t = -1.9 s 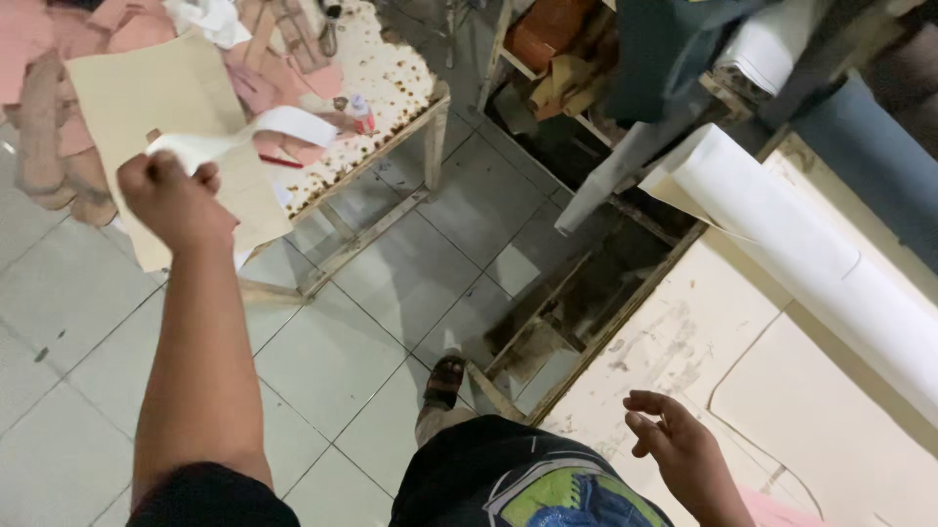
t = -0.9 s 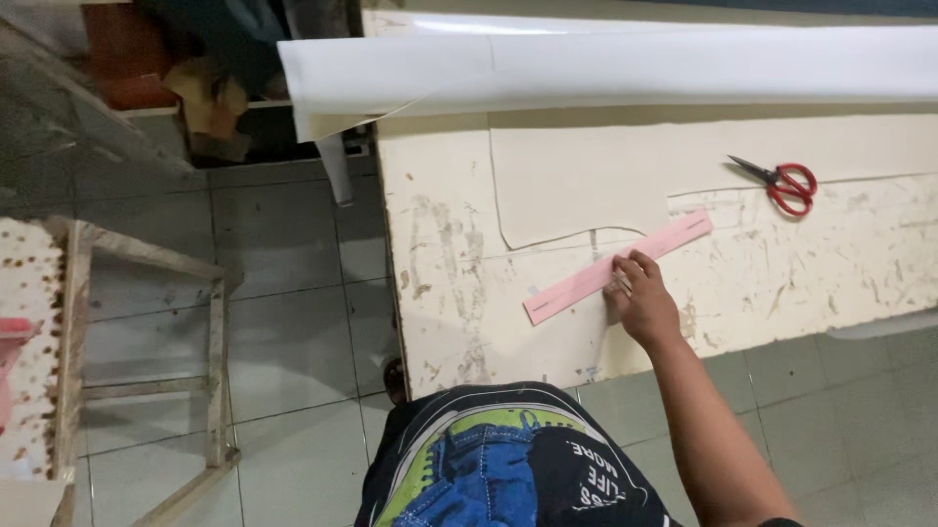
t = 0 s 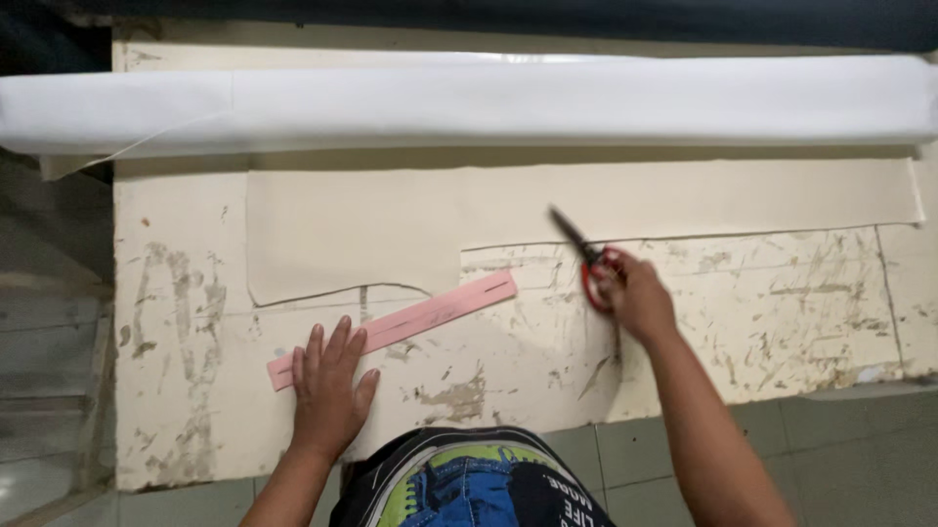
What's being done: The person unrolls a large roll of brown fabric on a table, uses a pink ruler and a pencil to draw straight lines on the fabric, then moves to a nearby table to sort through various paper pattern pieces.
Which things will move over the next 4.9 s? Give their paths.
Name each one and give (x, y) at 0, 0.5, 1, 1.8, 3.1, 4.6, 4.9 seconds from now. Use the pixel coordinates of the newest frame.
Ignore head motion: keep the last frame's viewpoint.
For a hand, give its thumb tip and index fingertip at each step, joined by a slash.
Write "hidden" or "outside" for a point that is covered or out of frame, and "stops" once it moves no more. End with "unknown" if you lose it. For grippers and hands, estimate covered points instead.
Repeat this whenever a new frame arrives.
red-handled scissors: (589, 259) (573, 326) stops
pink ruler strip: (396, 328) (399, 355) stops
white fabric roll: (469, 102) (469, 102) (480, 129) (547, 225) hidden hidden hidden
thin yellow pencil: hidden hidden (643, 95) hidden (758, 49) hidden hidden
left hand: (371, 376)/(357, 337) (321, 195)/(314, 145) (281, 149)/(282, 133) (243, 234)/(232, 254) (484, 19)/outside outside (460, 26)/outside
right hand: (602, 283)/(615, 263) (634, 215)/(637, 197) (656, 120)/(653, 100) (743, 267)/(749, 266) (767, 57)/(781, 16) (699, 210)/(712, 197) (700, 207)/(712, 193)

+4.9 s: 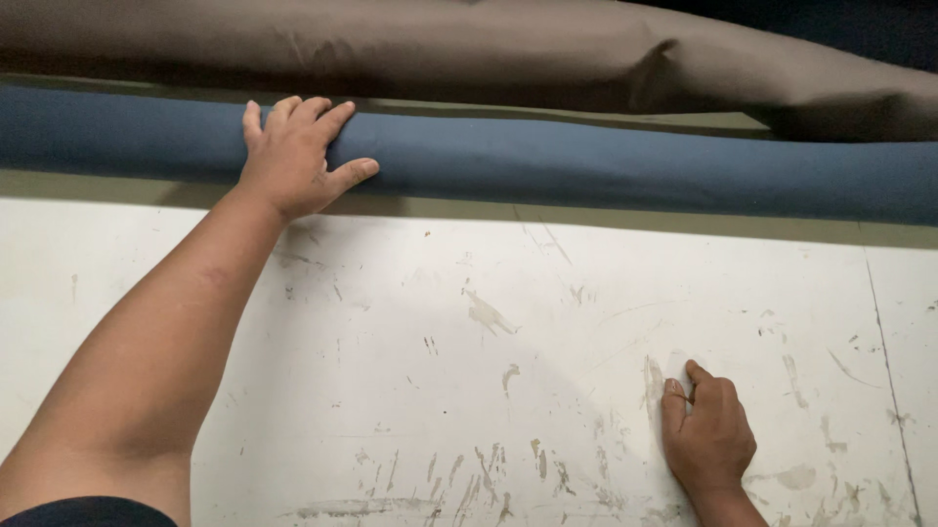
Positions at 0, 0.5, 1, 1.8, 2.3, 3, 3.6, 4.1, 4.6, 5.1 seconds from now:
brown fabric roll: (469, 53) (489, 57) (543, 44) (495, 247) (505, 259) (504, 277) (520, 309) (479, 406) (434, 387) (405, 364)
blue fabric roll with glossy black inside: (469, 157) (485, 189) (485, 189) (485, 189) (485, 189) (485, 189) (485, 189) (485, 189) (485, 189) (386, 125)
thin yellow pencil: hidden hidden hidden (756, 237) (684, 365) outside (866, 274) (770, 290) (673, 306) (591, 132)
left hand: (365, 157)/(342, 113) (364, 73)/(365, 11) (271, 21)/(299, 0) (326, 305)/(328, 231) (333, 328)/(340, 328) (369, 353)/(339, 275) (288, 321)/(314, 307) (360, 453)/(382, 391) (279, 410)/(298, 358) (323, 286)/(287, 211)
right hand: (673, 389)/(691, 369) (674, 397)/(692, 376) (670, 391)/(690, 372) (716, 273)/(782, 182) (691, 358)/(701, 359) outside outside (760, 435)/(809, 395) (648, 338)/(660, 291) (574, 175)/(581, 103)

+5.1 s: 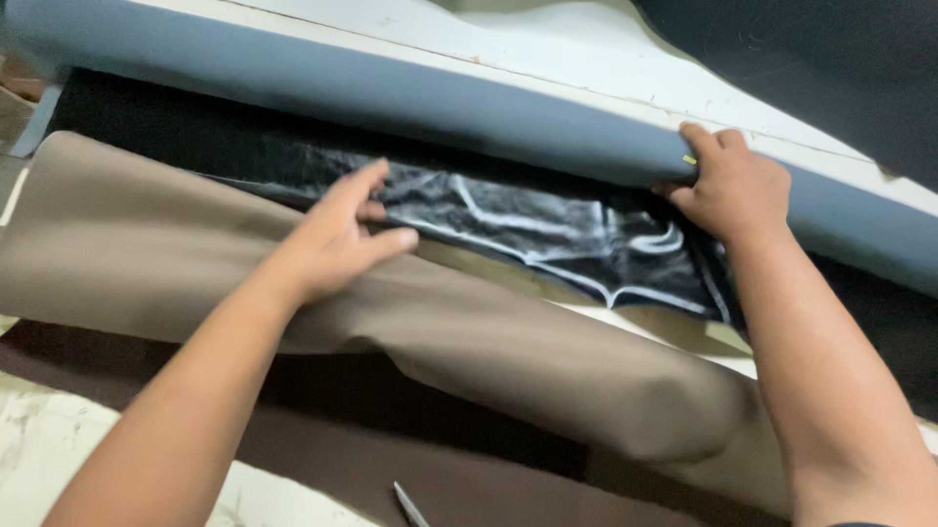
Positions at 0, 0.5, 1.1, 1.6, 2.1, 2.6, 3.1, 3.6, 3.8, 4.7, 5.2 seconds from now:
red-handled scissors: (410, 506) (410, 506) (410, 506) (410, 506) (410, 506) outside outside outside stops
brown fabric roll: (454, 337) (454, 337) (497, 372) (498, 290) (487, 209) (518, 277) (498, 276) (451, 239) (431, 216) (448, 183) (526, 402)
blue fabric roll with glossy black inside: (498, 110) (652, 82) (753, 150) (753, 150) (753, 150) (753, 150) (753, 150) (753, 150) (753, 150) (753, 150) hidden
thin yellow pencil: (689, 160) (729, 113) (862, 468) (675, 399) (566, 488) outside outside (478, 398) (507, 246) (391, 455) outside
left hand: (408, 246)/(388, 169) (435, 137)/(419, 65) (232, 361)/(252, 304) (310, 346)/(287, 316) (307, 477)/(290, 431) (311, 506)/(290, 459) (307, 515)/(300, 517) outside/(290, 526) outside outside outside/(215, 523)
right hand: (660, 198)/(686, 129) (691, 154)/(746, 77) (812, 484)/(846, 441) (643, 430)/(677, 346) (685, 294)/(698, 291) outside outside/(637, 520) (482, 410)/(474, 377) (522, 262)/(517, 255) (428, 285)/(421, 295) outside

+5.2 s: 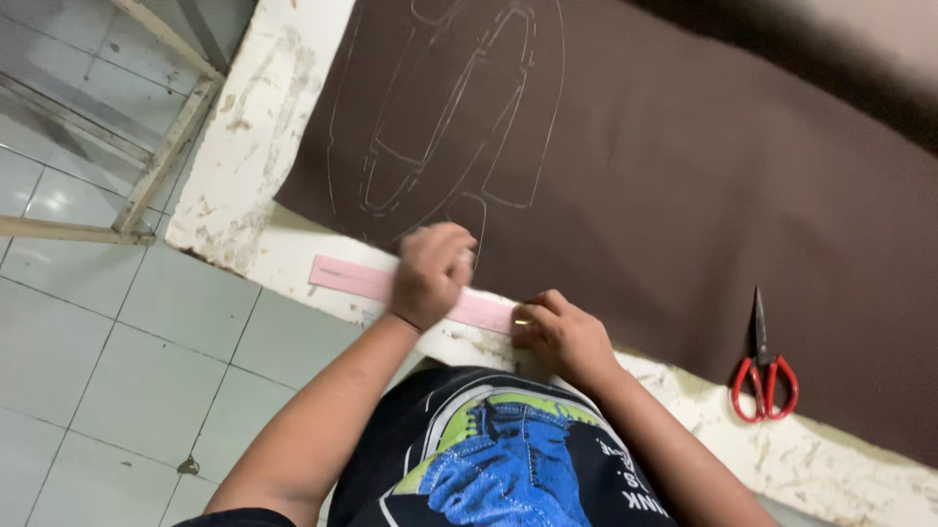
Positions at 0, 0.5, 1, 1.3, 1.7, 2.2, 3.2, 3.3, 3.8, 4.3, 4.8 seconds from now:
pink ruler strip: (399, 291) (425, 300) (448, 298) (459, 311) (467, 329) (656, 399) (925, 400) outside (923, 415) (932, 427) (931, 428)
thin yellow pencil: (522, 322) (529, 334) (539, 346) (597, 375) (676, 414) (781, 467) outside outside outside outside outside
left hand: (460, 257)/(468, 245) (373, 252)/(364, 228) (391, 277)/(383, 249) (431, 326)/(432, 292) (428, 331)/(431, 304) (622, 387)/(624, 380) (797, 447)/(808, 406) (787, 447)/(794, 406) outside outside outside
right hand: (519, 339)/(517, 313) (527, 348)/(536, 330) (549, 358)/(549, 338) (552, 362)/(561, 335) (564, 380)/(574, 369) (765, 471)/(768, 462) outside outside outside outside outside

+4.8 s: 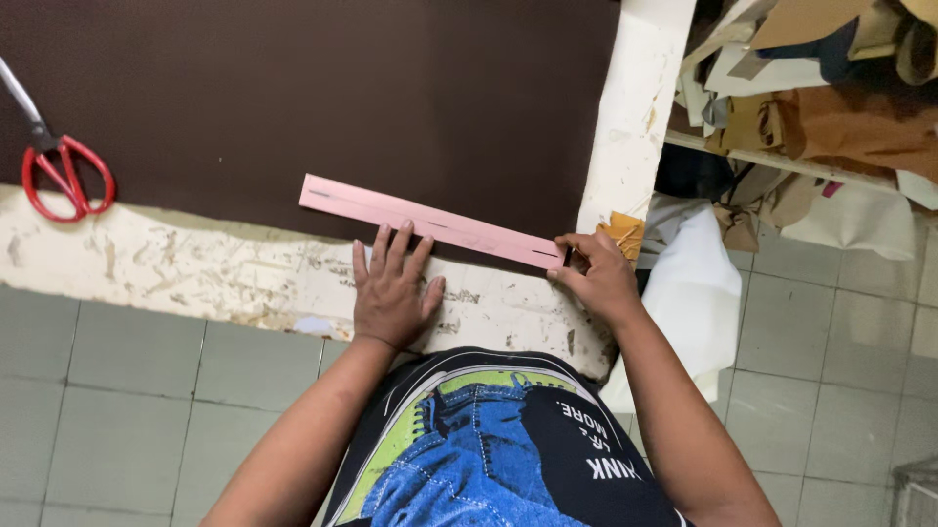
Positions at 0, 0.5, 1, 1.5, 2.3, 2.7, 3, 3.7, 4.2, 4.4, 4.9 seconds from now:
pink ruler strip: (432, 224) (432, 233) (426, 236) (422, 236) (415, 236) (410, 248) stops
thin yellow pencil: (569, 256) (571, 261) (575, 251) (559, 258) (536, 235) (529, 251) (529, 259) (534, 258) (536, 257) (541, 253) (569, 273)
left hand: (441, 280)/(426, 238) (439, 284)/(424, 241) (430, 285)/(421, 245) (430, 286)/(419, 246) (450, 266)/(399, 232) (454, 272)/(377, 249) (452, 280)/(374, 259) (452, 282)/(377, 257) (454, 280)/(396, 247) stops
right hand: (552, 276)/(560, 241) (555, 280)/(562, 247) (563, 256)/(565, 230) (543, 275)/(552, 247) (533, 255)/(531, 243) (530, 268)/(526, 256) (526, 276)/(525, 265) (529, 277)/(526, 268) (528, 275)/(528, 266) (535, 266)/(539, 252) (557, 286)/(559, 265)

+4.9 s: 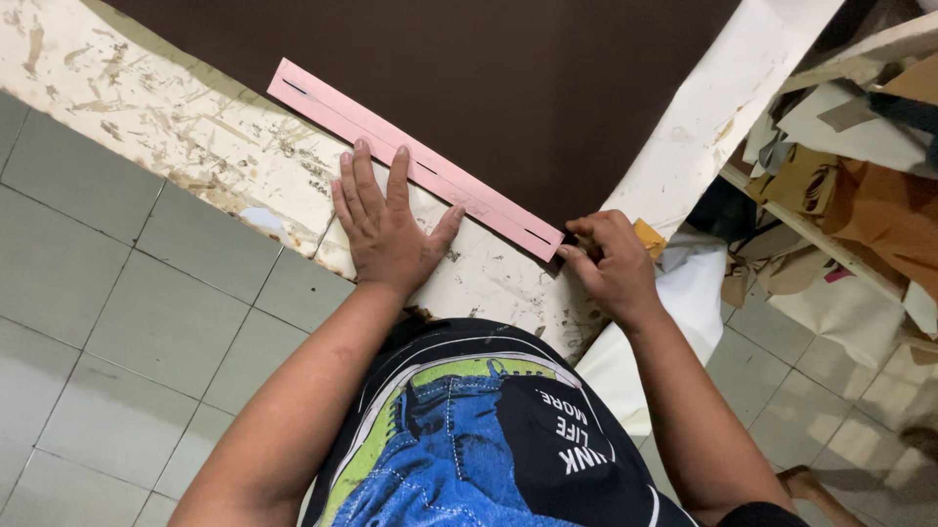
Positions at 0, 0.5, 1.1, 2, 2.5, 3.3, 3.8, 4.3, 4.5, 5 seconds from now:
thin yellow pencil: (582, 242) (579, 235) (572, 234) (268, 43) (262, 45) (280, 33) (378, 111) (475, 175) (529, 207) (575, 244)
left hand: (459, 209)/(399, 149) (454, 205)/(387, 142) (450, 194)/(391, 141) (422, 175)/(318, 90) (423, 175)/(327, 91) (422, 173)/(332, 95) (426, 169)/(350, 108) (460, 198)/(394, 140) (476, 207)/(391, 138) (485, 215)/(390, 140)
right hand: (564, 251)/(574, 230) (555, 245)/(560, 228) (552, 242)/(558, 227) (256, 47)/(264, 52) (249, 59)/(262, 61) (273, 38)/(278, 32) (379, 115)/(375, 103) (471, 184)/(465, 169) (513, 210)/(512, 200) (569, 250)/(571, 244)

